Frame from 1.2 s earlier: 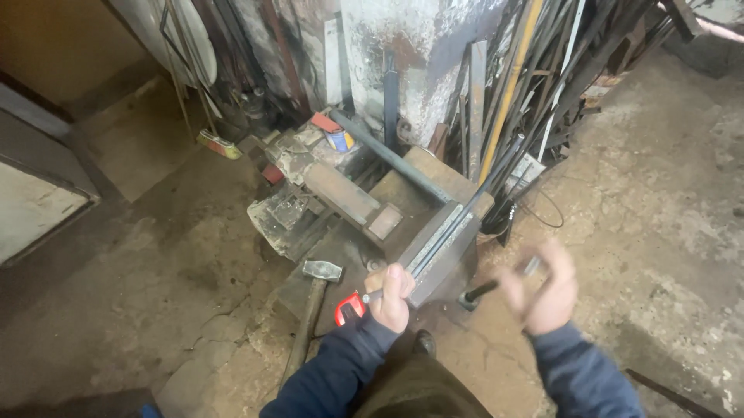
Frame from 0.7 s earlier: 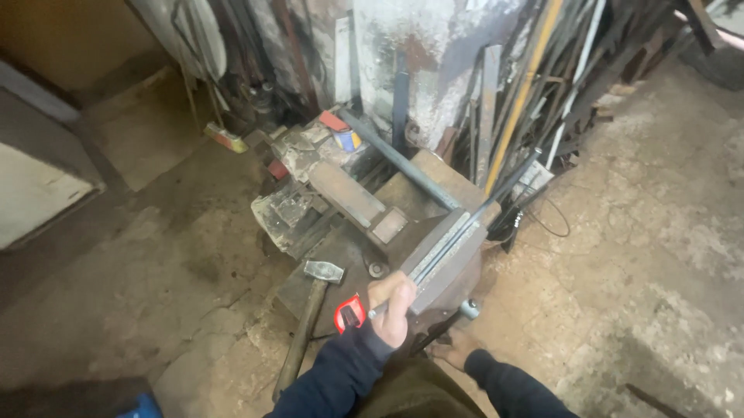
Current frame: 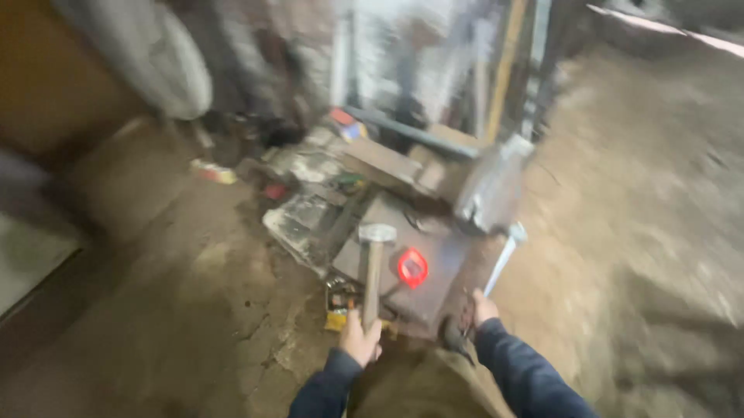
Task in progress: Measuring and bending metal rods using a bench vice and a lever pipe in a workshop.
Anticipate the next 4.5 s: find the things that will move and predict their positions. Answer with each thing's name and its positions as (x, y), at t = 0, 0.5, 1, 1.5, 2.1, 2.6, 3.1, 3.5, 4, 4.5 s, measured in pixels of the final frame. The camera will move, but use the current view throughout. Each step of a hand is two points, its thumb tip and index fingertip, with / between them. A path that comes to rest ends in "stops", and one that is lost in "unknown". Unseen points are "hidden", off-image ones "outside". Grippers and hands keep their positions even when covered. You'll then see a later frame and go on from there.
bent steel rod: (494, 176) (494, 176) (474, 177) (474, 181) (478, 182) (479, 177) (486, 195) (493, 182) (495, 193) (494, 373)
hammer with wooden handle: (373, 276) (344, 279) (337, 254) (340, 238) (357, 248) (345, 278) (375, 244) (375, 244) (375, 244) hidden
steel vice handle: (498, 269) (442, 300) (442, 300) (442, 300) (442, 300) (442, 300) (474, 288) (529, 212) (506, 258) hidden
left hand: (378, 321)/(369, 311) (348, 287)/(349, 303) (334, 284)/(339, 287) (349, 267)/(347, 262) (367, 283)/(364, 266) (349, 297)/(347, 301) (446, 262)/(446, 226) (475, 225)/(479, 217) (487, 244)/(491, 246) (567, 314)/(581, 306)
right hand: (477, 288)/(464, 290) (512, 276)/(515, 279) (534, 81)/(521, 95) (533, 85)/(514, 100) (531, 95)/(517, 107) (581, 180)/(590, 183) (448, 311)/(474, 295) (517, 211)/(514, 216) (477, 322)/(470, 323) outside

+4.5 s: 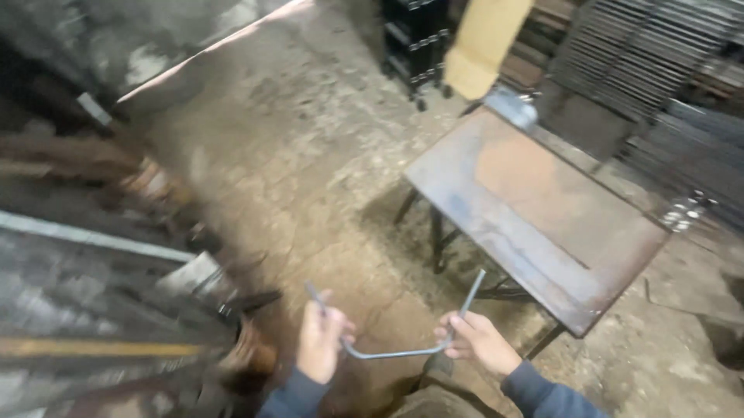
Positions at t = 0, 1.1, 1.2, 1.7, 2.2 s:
bent steel rod: (395, 354) (460, 272) (461, 271) (465, 275) (467, 276)
left hand: (335, 315)/(332, 294) (457, 217)/(444, 217) (456, 219)/(442, 219) (459, 220)/(444, 217) (459, 223)/(449, 219)
right hand: (455, 320)/(443, 324) (514, 253)/(515, 271) (514, 252)/(515, 270) (512, 255)/(518, 274) (509, 261)/(514, 274)

